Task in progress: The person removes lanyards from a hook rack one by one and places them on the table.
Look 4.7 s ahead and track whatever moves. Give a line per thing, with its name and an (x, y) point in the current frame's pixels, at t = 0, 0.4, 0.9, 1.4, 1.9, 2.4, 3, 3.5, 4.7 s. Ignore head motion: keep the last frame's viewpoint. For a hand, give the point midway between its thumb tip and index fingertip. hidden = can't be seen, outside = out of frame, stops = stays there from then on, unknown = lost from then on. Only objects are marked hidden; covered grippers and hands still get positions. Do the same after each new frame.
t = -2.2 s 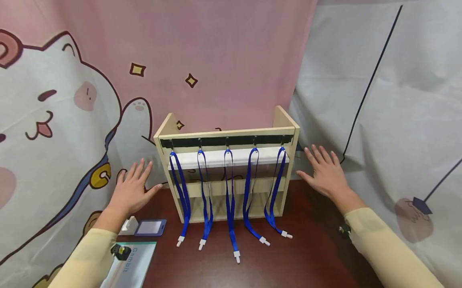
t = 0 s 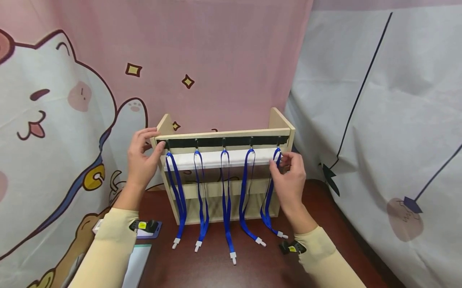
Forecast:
blue lanyard with white clip: (270, 194) (270, 194) (271, 193) (277, 193) (292, 185) (303, 159) (299, 151) (299, 150) (300, 194)
right hand: (282, 158) (282, 158) (285, 157) (293, 154) (311, 137) (318, 116) (314, 109) (314, 114) (306, 150)

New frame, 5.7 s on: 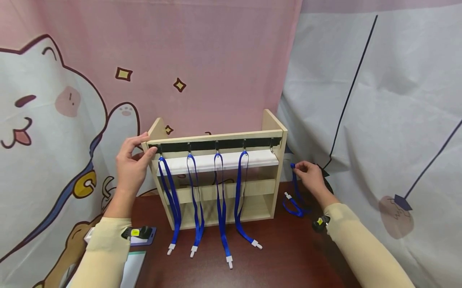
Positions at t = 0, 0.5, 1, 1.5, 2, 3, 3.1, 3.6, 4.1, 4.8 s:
right hand: (300, 169) (297, 178) (297, 189) (297, 193) (299, 195) (302, 180) (304, 177) (282, 179) (252, 180) (243, 179)

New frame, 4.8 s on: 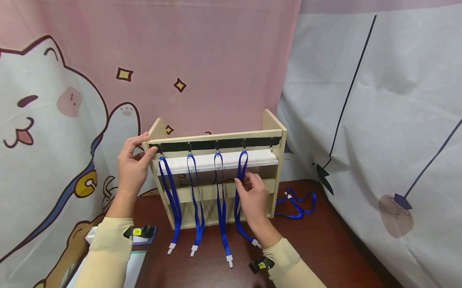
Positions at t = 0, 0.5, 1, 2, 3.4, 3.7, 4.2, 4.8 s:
blue lanyard with white clip: (238, 199) (240, 198) (246, 198) (274, 186) (333, 185) (330, 190) (320, 204) (318, 215)
right hand: (243, 178) (245, 178) (250, 169) (286, 153) (349, 155) (349, 161) (344, 176) (341, 193)

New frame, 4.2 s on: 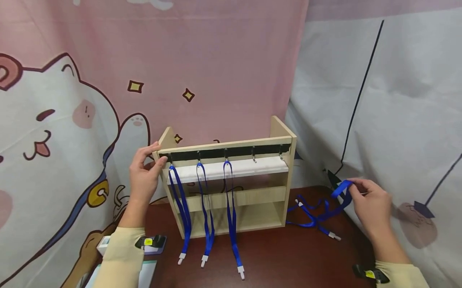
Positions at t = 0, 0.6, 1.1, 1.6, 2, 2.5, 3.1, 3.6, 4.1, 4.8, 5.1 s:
blue lanyard with white clip: (334, 211) (333, 221) (334, 227) (333, 229) (331, 232) (332, 236) (332, 240) stops
right hand: (357, 182) (354, 199) (348, 211) (341, 216) (338, 221) (338, 227) (332, 218) (312, 198) (263, 197) (233, 192) (234, 192)

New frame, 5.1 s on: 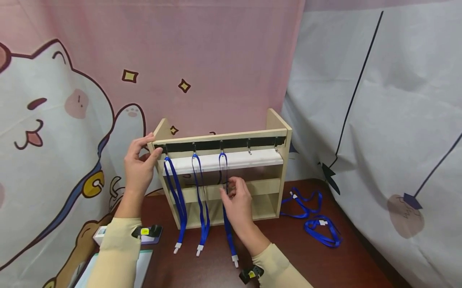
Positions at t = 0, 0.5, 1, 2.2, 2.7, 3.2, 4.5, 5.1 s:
blue lanyard with white clip: (224, 208) (226, 209) (229, 201) (264, 208) (284, 204) (286, 209) (284, 225) (284, 230)
right hand: (229, 185) (230, 185) (233, 179) (268, 179) (289, 175) (291, 181) (296, 205) (290, 216)

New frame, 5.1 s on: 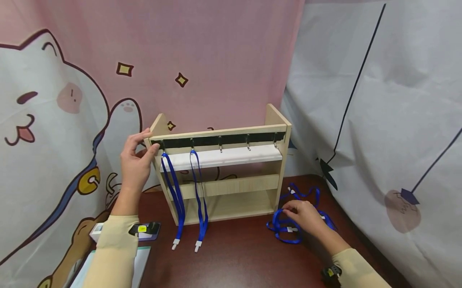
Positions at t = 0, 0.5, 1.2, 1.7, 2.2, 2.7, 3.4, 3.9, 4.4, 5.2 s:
right hand: (288, 212) (287, 218) (281, 214) (246, 199) (214, 192) (203, 189) (198, 188) (198, 189) (200, 191) (207, 180)

